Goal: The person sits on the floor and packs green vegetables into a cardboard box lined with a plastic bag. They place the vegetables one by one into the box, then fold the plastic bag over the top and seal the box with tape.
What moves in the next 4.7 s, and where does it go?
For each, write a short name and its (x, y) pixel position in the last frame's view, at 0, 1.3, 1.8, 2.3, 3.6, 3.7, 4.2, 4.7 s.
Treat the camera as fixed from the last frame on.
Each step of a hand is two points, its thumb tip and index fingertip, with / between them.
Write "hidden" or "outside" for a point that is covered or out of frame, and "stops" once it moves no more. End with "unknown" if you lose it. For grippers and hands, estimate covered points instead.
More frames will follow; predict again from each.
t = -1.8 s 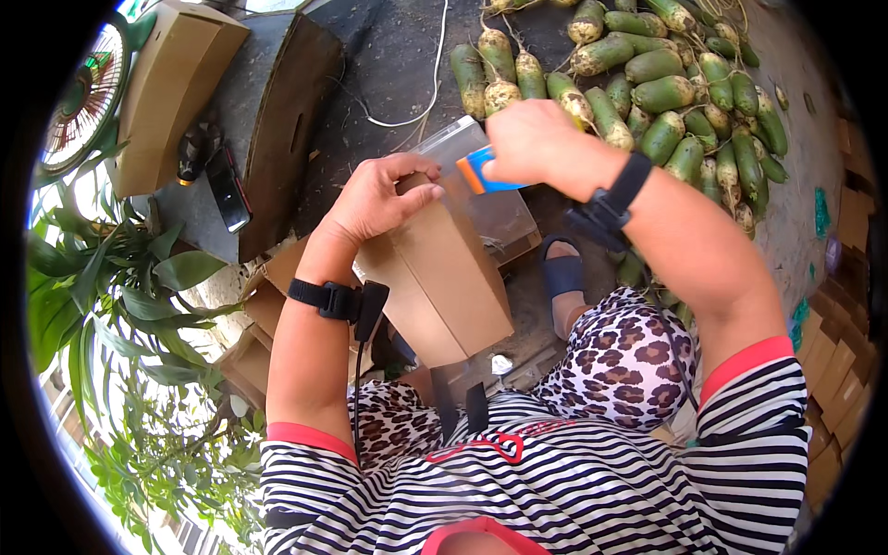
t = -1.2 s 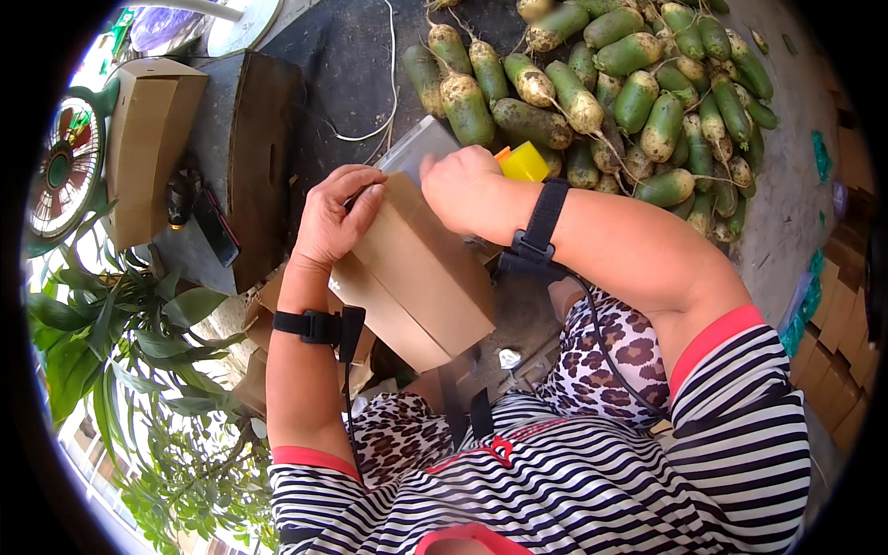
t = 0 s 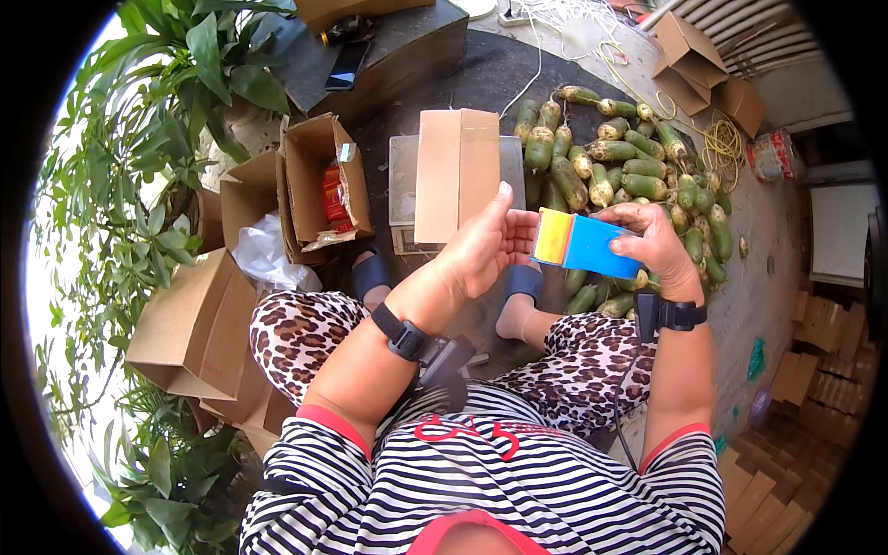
taped cardboard box: (457, 169) (457, 169) (457, 169) (465, 173) (456, 178) (455, 178) (455, 180) (473, 187)
blue and orange tape dispenser: (586, 243) (528, 217) (529, 217) (528, 218) (532, 262) (541, 267) (554, 143) (552, 259)
left hand: (501, 183)/(542, 221) (385, 200)/(381, 208) (426, 234)/(423, 238) (467, 244)/(467, 196) (444, 231)/(405, 205) (435, 231)/(407, 215) (443, 239)/(447, 246) (404, 173)/(405, 180)
right hand: (613, 247)/(596, 222) (533, 211)/(535, 199) (537, 214)/(539, 202) (532, 215)/(535, 202) (494, 262)/(490, 239) (503, 270)/(498, 259) (497, 133)/(495, 132) (548, 254)/(555, 236)

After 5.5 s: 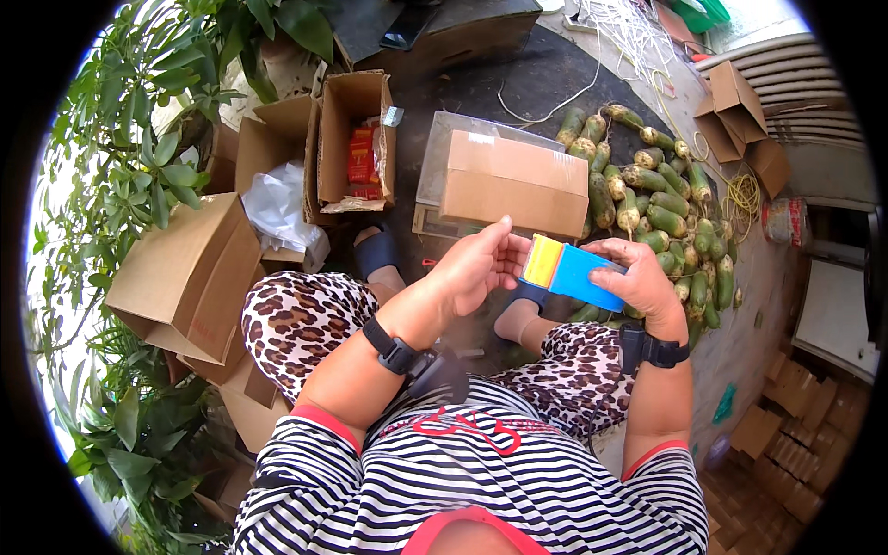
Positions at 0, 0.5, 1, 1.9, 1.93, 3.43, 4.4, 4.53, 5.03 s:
taped cardboard box: (515, 183) (515, 183) (515, 183) (515, 183) (515, 183) (518, 201) (529, 200) (542, 193) (561, 193)
blue and orange tape dispenser: (573, 272) (541, 204) (513, 186) (508, 190) (508, 190) (616, 213) (620, 220) (618, 219) (645, 233)
left hand: (507, 220)/(529, 246) (430, 176)/(436, 178) (394, 173)/(392, 173) (462, 194)/(460, 197) (461, 196)/(458, 198) (466, 173)/(440, 150) (466, 231)/(445, 181) (485, 224)/(469, 169) (562, 242)/(554, 176)
right hand: (592, 278)/(584, 251) (562, 205)/(561, 188) (521, 178)/(533, 168) (517, 185)/(533, 175) (517, 185)/(533, 175) (625, 217)/(620, 200) (626, 224)/(619, 208) (623, 222)/(617, 204) (645, 237)/(639, 221)

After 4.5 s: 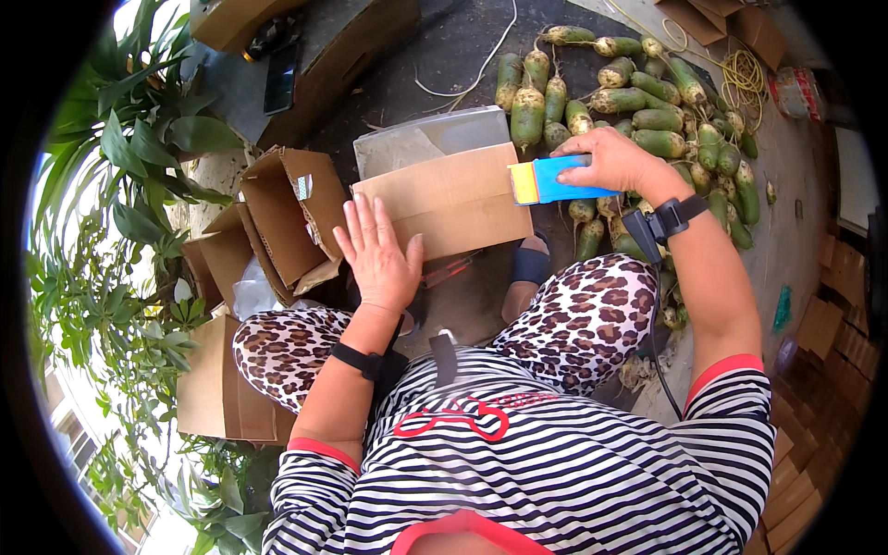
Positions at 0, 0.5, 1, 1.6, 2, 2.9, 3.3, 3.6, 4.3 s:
taped cardboard box: (444, 203) (464, 192) (497, 189) (485, 194) (487, 193) (491, 189) (512, 192) (487, 192) (533, 213)
blue and orange tape dispenser: (558, 180) (602, 177) (577, 177) (577, 198) (562, 233) (471, 298) stops
left hand: (422, 237)/(380, 199) (515, 218)/(475, 156) (505, 218)/(468, 159) (415, 186)/(393, 180) (416, 181)/(395, 175) (423, 170)/(400, 168) (411, 171)/(391, 169) (407, 172)/(388, 169) (456, 184)/(442, 160)
right hand: (568, 180)/(561, 155) (613, 177)/(604, 156) (552, 172)/(552, 170) (556, 193)/(555, 194) (550, 230)/(551, 229) (489, 306)/(476, 299) (543, 172)/(549, 152) (521, 184)/(526, 172) (562, 198)/(538, 197)

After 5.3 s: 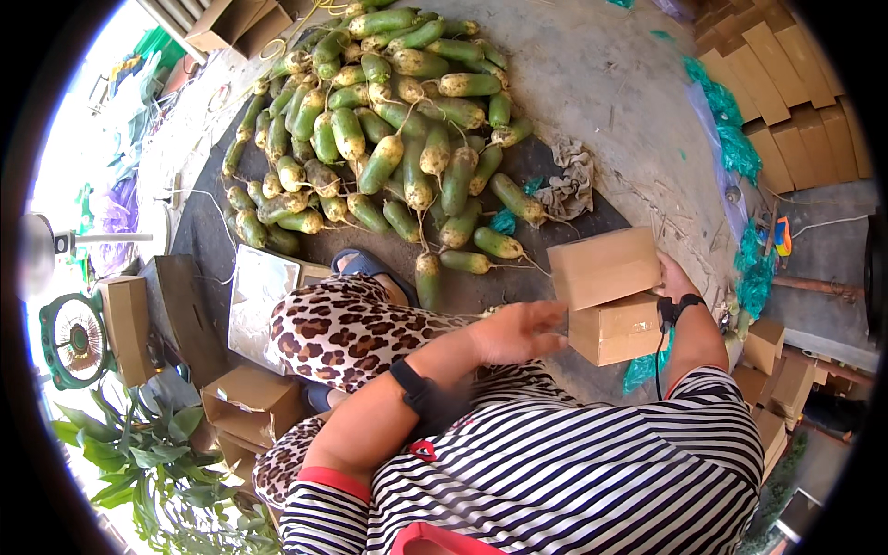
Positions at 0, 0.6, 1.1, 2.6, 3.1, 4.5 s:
open cardboard box: (289, 534) (289, 534) (315, 540) (226, 309) stops
clear plastic bag: hidden (289, 459) (289, 459) (289, 459) (289, 460) (266, 446)
left hand: (562, 347)/(563, 305) (344, 457)/(323, 410) outside (243, 360)/(224, 354) (303, 451)/(303, 449) (281, 435)/(277, 451)
right hand: (655, 254)/(648, 260) (484, 153)/(485, 146) (218, 329)/(212, 320) (241, 269)/(240, 245) (215, 286)/(205, 265) (231, 456)/(238, 454)

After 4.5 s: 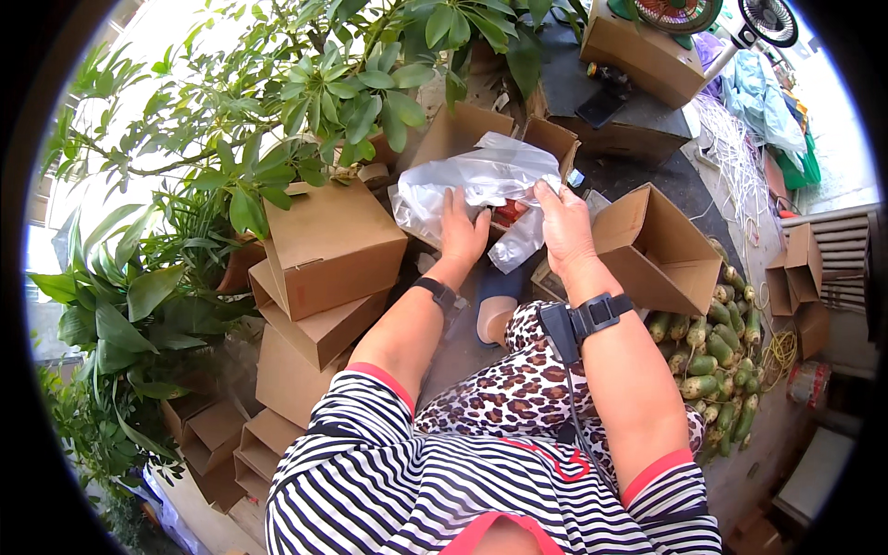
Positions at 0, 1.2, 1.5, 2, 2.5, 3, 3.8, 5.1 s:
clear plastic bag: (479, 187) (618, 350) (579, 357) (582, 370) (594, 369) (590, 372) (581, 382) (645, 348)
left hand: (485, 214)/(458, 189) (670, 283)/(656, 294) (649, 297)/(640, 312) (643, 326)/(631, 312) (637, 316)/(628, 316) (635, 320)/(626, 311) (629, 345)/(625, 346) (571, 319)/(566, 283)
right hand: (539, 182)/(527, 183) (707, 338)/(712, 338) (639, 351)/(657, 327) (657, 330)/(655, 329) (644, 343)/(649, 325) (646, 339)/(639, 337) (616, 355)/(623, 350) (730, 367)/(719, 363)

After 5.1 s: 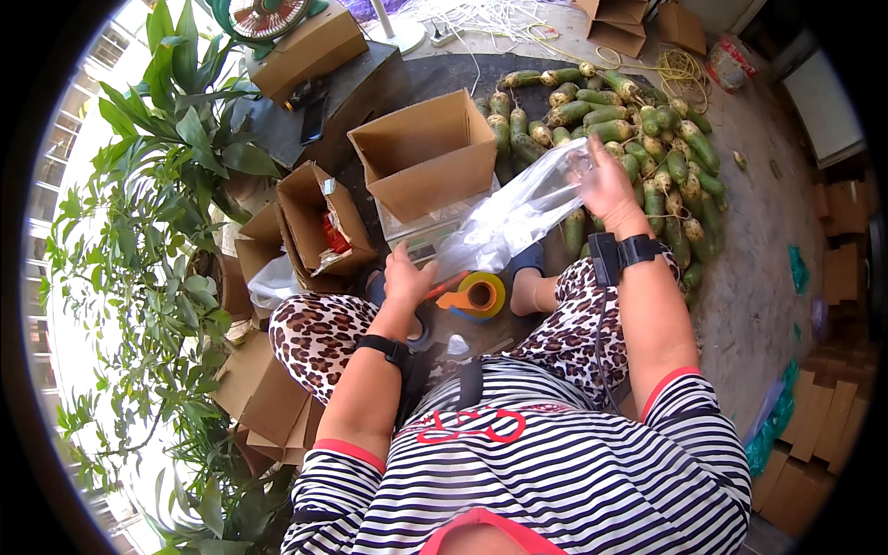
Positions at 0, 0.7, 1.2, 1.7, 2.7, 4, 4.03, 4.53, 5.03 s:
clear plastic bag: (511, 215) (510, 247) (499, 253) (461, 152) (395, 156) (413, 158) (415, 161) (417, 146) (447, 175)
left hand: (434, 266)/(406, 247) (482, 247)/(465, 240) (441, 219)/(447, 212) (429, 238)/(451, 186) (324, 149)/(332, 138) (342, 164)/(349, 160) (343, 165)/(351, 157) (326, 132)/(336, 140) (369, 188)/(359, 190)
right hand: (588, 136)/(576, 146) (513, 179)/(508, 197) (557, 188)/(561, 184) (430, 145)/(425, 133) (392, 188)/(384, 192) (499, 117)/(494, 96) (504, 120)/(500, 100) (500, 84)/(501, 95) (517, 135)/(523, 134)

